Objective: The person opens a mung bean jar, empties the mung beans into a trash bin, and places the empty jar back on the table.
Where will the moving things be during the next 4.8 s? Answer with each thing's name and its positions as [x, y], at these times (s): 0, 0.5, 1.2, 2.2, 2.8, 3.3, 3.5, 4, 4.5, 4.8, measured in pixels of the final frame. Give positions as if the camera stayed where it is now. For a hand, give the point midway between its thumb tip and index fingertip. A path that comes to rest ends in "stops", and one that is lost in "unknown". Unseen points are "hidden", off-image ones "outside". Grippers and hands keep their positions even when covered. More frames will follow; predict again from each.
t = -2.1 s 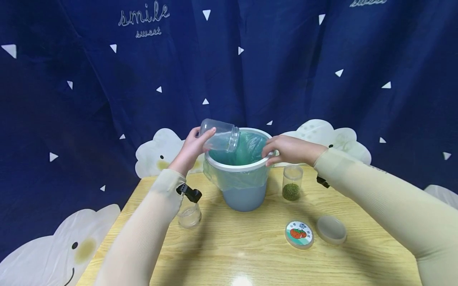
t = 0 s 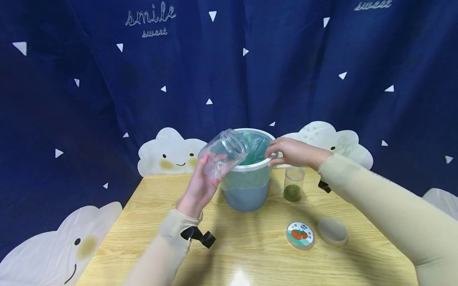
empty clear plastic jar with threaded neck: [223, 153] [211, 156] [208, 169] [217, 197] [218, 209] [216, 217] [216, 218] [214, 220] stops
left hand: [214, 154] [201, 159] [208, 170] [221, 198] [222, 210] [219, 216] [218, 218] [217, 222] [217, 226] [218, 227]
right hand: [270, 164] [269, 164] [285, 166] [296, 201] [301, 211] [296, 220] [296, 222] [293, 226] stops

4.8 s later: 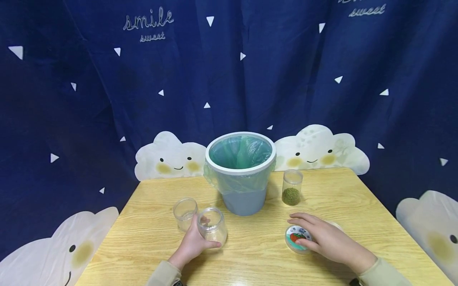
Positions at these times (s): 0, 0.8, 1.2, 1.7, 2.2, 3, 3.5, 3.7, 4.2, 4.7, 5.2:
left hand: [216, 231] [214, 230] [209, 227] [208, 222] [215, 212] [243, 210] [252, 215] [254, 219] [258, 224] [258, 223] [260, 219]
right hand: [293, 230] [296, 232] [298, 233] [302, 228] [303, 217] [298, 186] [293, 176] [291, 174] [286, 174] stops

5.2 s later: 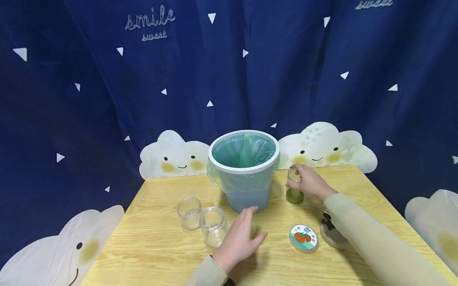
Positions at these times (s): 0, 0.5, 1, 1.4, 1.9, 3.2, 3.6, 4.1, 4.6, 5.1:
clear jar of mung beans: [295, 187] [298, 182] [300, 184] [293, 191] [281, 196] [262, 212] [261, 216] [258, 221] [258, 225] [262, 233]
clear plastic screw lid: [296, 174] [299, 167] [304, 169] [298, 175] [286, 179] [266, 196] [265, 201] [264, 205] [266, 212] [273, 223]
left hand: [263, 219] [258, 207] [255, 202] [253, 201] [257, 200] [270, 216] [270, 220] [267, 224] [266, 228] [267, 237]
right hand: [290, 175] [292, 169] [295, 169] [287, 175] [274, 178] [255, 196] [254, 201] [252, 205] [255, 212] [263, 221]

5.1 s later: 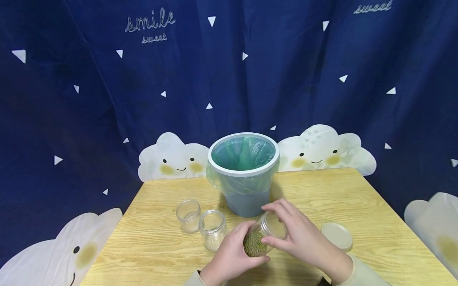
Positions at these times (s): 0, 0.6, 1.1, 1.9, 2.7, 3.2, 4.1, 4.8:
clear jar of mung beans: [262, 236] [265, 246] [267, 249] [267, 250] [268, 258] [268, 258] [265, 255] [264, 260]
clear plastic screw lid: [273, 226] [278, 235] [279, 238] [280, 239] [280, 244] [280, 244] [277, 241] [276, 246]
left hand: [267, 240] [270, 250] [271, 255] [273, 257] [273, 265] [274, 268] [270, 264] [271, 268]
right hand: [263, 223] [266, 235] [268, 237] [268, 239] [267, 242] [268, 242] [266, 239] [265, 244]

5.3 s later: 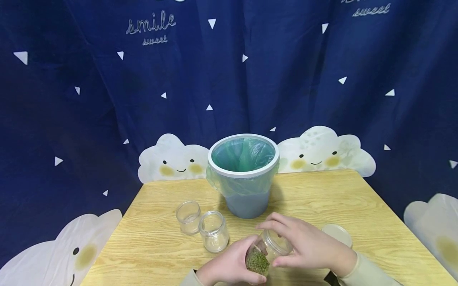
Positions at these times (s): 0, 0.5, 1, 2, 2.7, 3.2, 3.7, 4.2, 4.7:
clear jar of mung beans: [264, 254] [263, 243] [262, 242] [262, 249] [260, 241] [262, 243] [262, 247] [263, 247] [260, 242]
left hand: [268, 264] [264, 249] [263, 248] [264, 255] [261, 247] [263, 249] [263, 252] [263, 253] [259, 247]
right hand: [265, 245] [267, 230] [269, 232] [274, 250] [273, 230] [275, 236] [277, 244] [278, 245] [274, 229]

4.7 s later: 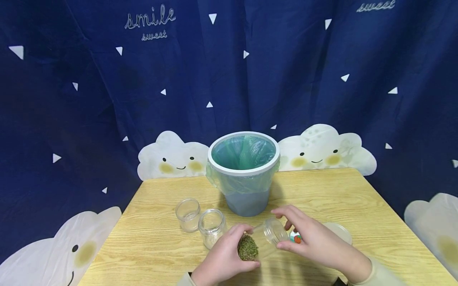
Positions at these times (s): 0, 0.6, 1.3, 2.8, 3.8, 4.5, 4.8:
clear plastic screw lid: [276, 233] [277, 235] [279, 241] [301, 213] [308, 211] [309, 216] [311, 217]
right hand: [275, 228] [273, 234] [277, 247] [295, 213] [304, 211] [307, 219] [308, 220]

